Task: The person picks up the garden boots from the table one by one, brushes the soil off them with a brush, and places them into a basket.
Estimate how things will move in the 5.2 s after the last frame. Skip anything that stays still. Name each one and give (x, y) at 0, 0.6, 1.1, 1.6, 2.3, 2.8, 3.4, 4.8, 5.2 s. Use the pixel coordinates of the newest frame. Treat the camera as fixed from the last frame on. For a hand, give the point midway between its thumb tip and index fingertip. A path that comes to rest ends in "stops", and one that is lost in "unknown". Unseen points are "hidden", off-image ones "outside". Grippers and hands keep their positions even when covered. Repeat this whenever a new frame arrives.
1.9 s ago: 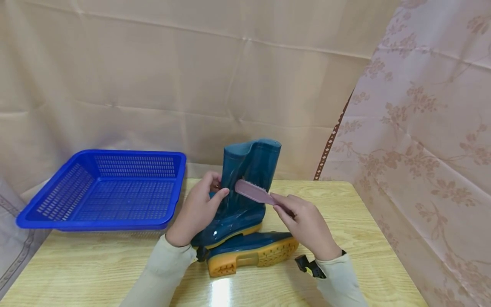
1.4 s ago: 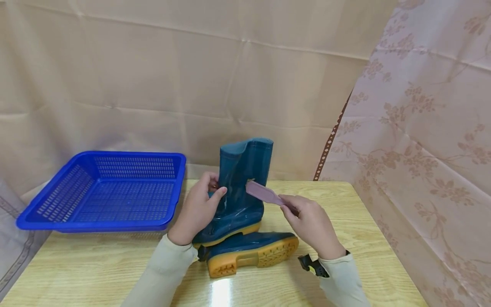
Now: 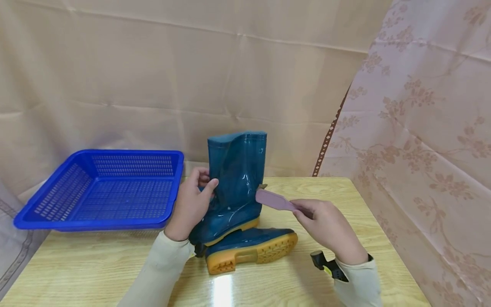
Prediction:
teal rubber boot with yellow sole: (233, 188) (237, 188) (240, 191) (238, 191) (237, 190) (242, 193) stops
mauve cleaning brush: (279, 202) (293, 189) (263, 191) (269, 207) (269, 210) (261, 205) (266, 192) (268, 183) (262, 211)
left hand: (216, 176) (220, 178) (224, 182) stops
right hand: (291, 209) (303, 200) (275, 202) (280, 217) (280, 218) (275, 215) (279, 205) (280, 194) (272, 213)

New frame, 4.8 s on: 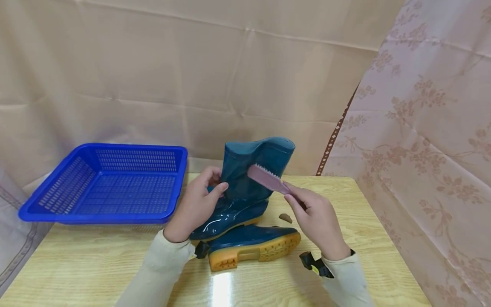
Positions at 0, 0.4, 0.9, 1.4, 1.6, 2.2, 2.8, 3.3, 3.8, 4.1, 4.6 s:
teal rubber boot with yellow sole: (243, 188) (245, 191) (240, 187) (242, 189) (244, 190) (243, 189) (243, 189) (241, 187) (243, 187) (244, 186) (236, 174)
mauve cleaning brush: (272, 182) (265, 210) (270, 201) (274, 189) (269, 210) (270, 208) (271, 206) (294, 169) (291, 179) stops
left hand: (227, 180) (227, 181) (227, 181) (227, 181) (228, 181) (227, 181) (226, 180) (224, 178) (230, 184) (234, 181) (224, 170)
right hand: (284, 193) (275, 212) (281, 204) (284, 199) (279, 212) (279, 211) (282, 211) (302, 196) stops

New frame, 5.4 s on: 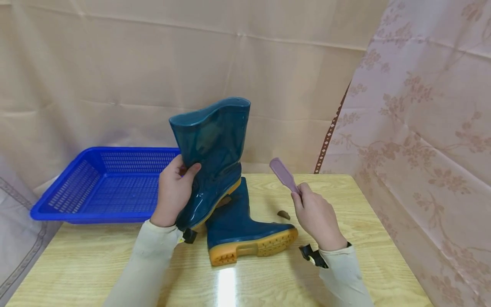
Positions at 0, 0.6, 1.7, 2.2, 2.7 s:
teal rubber boot with yellow sole: (212, 162) (189, 145) (103, 156) (117, 162) hidden
mauve cleaning brush: (285, 177) (281, 180) (277, 185) stops
left hand: (198, 159) (174, 146) (78, 146) (95, 152) unknown
right hand: (295, 196) (291, 198) (287, 203) stops

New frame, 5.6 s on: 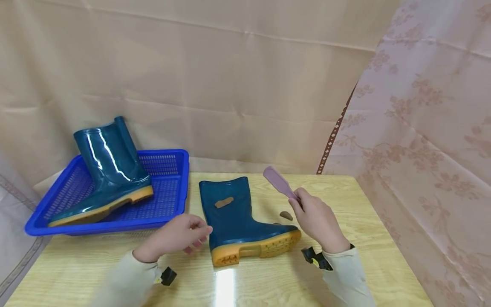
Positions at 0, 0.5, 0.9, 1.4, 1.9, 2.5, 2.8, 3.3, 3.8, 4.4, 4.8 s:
teal rubber boot with yellow sole: (234, 223) (234, 223) (237, 222) (237, 222) (239, 212) (219, 181) (228, 182) (233, 184) stops
mauve cleaning brush: (280, 183) (280, 185) (279, 185) (281, 185) (283, 183) (288, 177) (282, 178) (257, 184) (255, 176) (254, 179) (245, 187)
left hand: (210, 230) (208, 219) (219, 209) (220, 203) (224, 191) (206, 169) (216, 173) (219, 179) (211, 171) (211, 181) (210, 181)
right hand: (292, 202) (292, 203) (291, 204) (293, 204) (294, 202) (300, 199) (293, 199) (270, 201) (266, 193) (268, 194) (259, 198)

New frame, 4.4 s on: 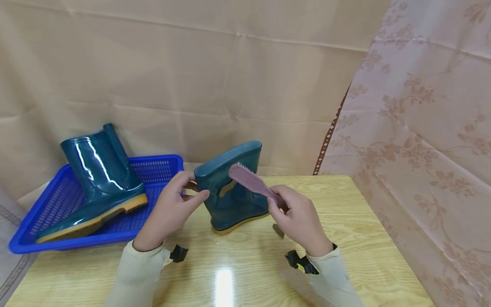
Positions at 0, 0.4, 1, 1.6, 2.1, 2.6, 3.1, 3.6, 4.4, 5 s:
mauve cleaning brush: (252, 182) (243, 191) (236, 200) (246, 196) (234, 203) (245, 196) (241, 198) (246, 193) (240, 195) (251, 196)
right hand: (267, 198) (259, 202) (252, 206) (262, 204) (252, 208) (261, 202) (258, 203) (258, 199) (254, 201) (264, 203)

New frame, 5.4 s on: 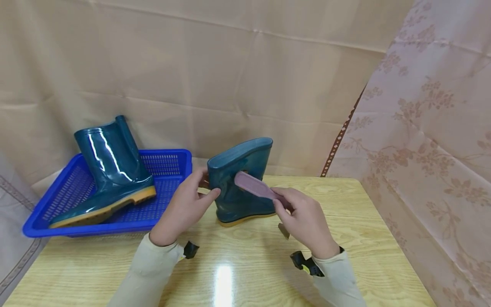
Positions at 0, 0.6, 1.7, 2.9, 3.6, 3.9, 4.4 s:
mauve cleaning brush: (259, 188) (265, 188) (266, 188) (249, 191) (264, 189) (250, 191) (260, 188)

